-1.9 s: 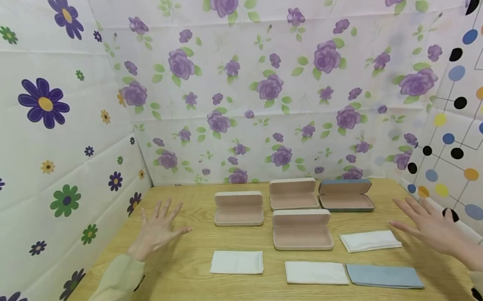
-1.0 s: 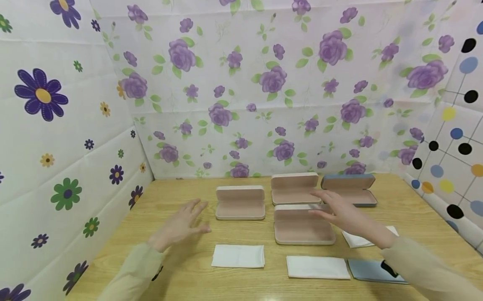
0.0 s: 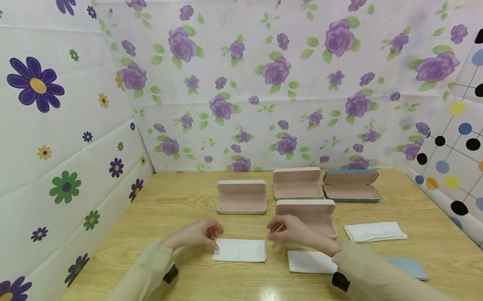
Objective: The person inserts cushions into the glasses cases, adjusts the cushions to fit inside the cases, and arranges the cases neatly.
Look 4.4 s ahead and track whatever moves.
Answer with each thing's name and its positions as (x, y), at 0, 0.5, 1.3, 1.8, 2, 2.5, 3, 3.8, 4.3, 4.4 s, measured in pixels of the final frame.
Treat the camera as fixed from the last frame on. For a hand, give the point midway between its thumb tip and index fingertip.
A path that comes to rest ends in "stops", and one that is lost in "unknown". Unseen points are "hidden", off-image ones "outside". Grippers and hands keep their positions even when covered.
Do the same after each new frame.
folded white cloth: (240, 251) (240, 250) (239, 249) (238, 233) (237, 225) (234, 206) (238, 201) stops
left hand: (219, 237) (217, 242) (218, 238) (217, 224) (216, 218) (215, 202) (219, 197) stops
right hand: (265, 230) (261, 244) (259, 243) (256, 228) (254, 218) (251, 199) (252, 194) (255, 196) stops

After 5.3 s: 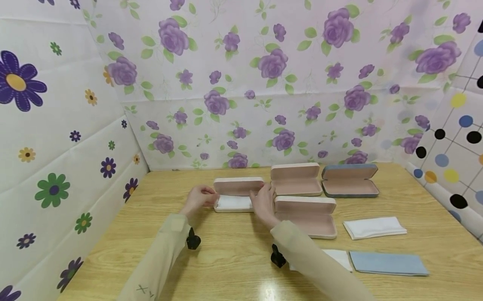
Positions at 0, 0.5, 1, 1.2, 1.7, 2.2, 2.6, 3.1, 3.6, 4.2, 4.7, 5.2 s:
left hand: (214, 193) (211, 184) (216, 182) (216, 181) (217, 181) (217, 183) (216, 185) (216, 187) (216, 189) (215, 192) (215, 193) (215, 196)
right hand: (252, 188) (257, 181) (258, 181) (259, 180) (257, 181) (257, 184) (257, 185) (257, 188) (256, 191) (255, 194) (254, 195) (253, 199)

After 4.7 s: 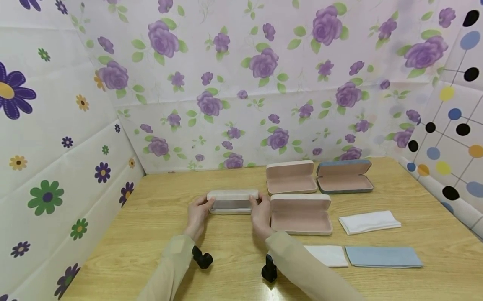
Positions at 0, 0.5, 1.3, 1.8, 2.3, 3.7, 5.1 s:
cream glasses case: (233, 201) (233, 201) (232, 200) (223, 201) (210, 200) (205, 198) (206, 198)
left hand: (211, 194) (211, 197) (210, 200) (200, 203) (188, 203) (183, 199) (250, 176)
right hand: (249, 195) (249, 198) (248, 201) (240, 202) (228, 200) (224, 196) (278, 160)

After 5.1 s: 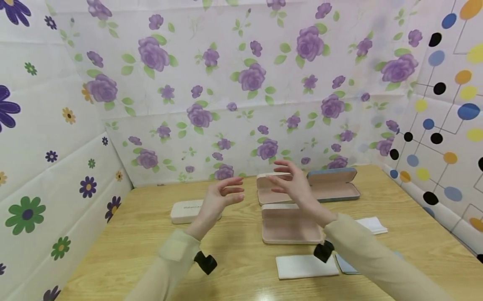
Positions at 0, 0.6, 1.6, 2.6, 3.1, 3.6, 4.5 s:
folded white cloth: (306, 266) (306, 266) (306, 266) (311, 263) (307, 253) (300, 229) (294, 227)
left hand: (240, 185) (271, 200) (273, 247) (276, 258) (277, 245) (271, 224) (265, 222)
right hand: (268, 169) (310, 188) (324, 239) (323, 254) (321, 246) (317, 226) (310, 221)

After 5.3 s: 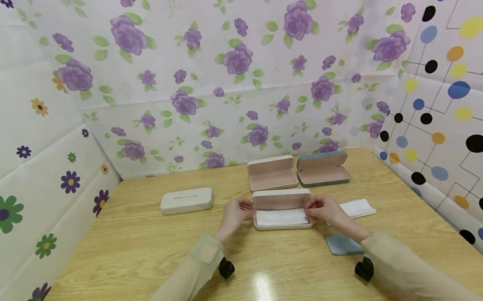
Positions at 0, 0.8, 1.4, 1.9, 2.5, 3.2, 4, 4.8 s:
left hand: (251, 207) (250, 196) (254, 195) (255, 195) (255, 196) (254, 199) (253, 202) (254, 205)
right hand: (301, 208) (306, 191) (304, 191) (301, 192) (301, 192) (300, 196) (302, 197) (302, 202)

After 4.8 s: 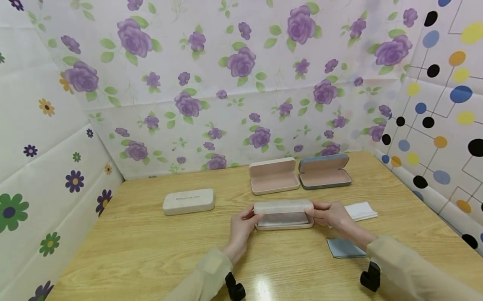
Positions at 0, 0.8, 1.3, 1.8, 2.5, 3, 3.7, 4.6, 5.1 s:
cream glasses case: (283, 214) (284, 214) (283, 214) (283, 214) (281, 214) (269, 214) (238, 215) (194, 223) (185, 225)
left hand: (256, 206) (257, 206) (256, 209) (257, 213) (255, 216) (241, 213) (211, 217) (168, 224) (159, 226)
right hand: (304, 204) (304, 205) (303, 207) (302, 210) (303, 210) (291, 208) (259, 208) (217, 217) (208, 219)

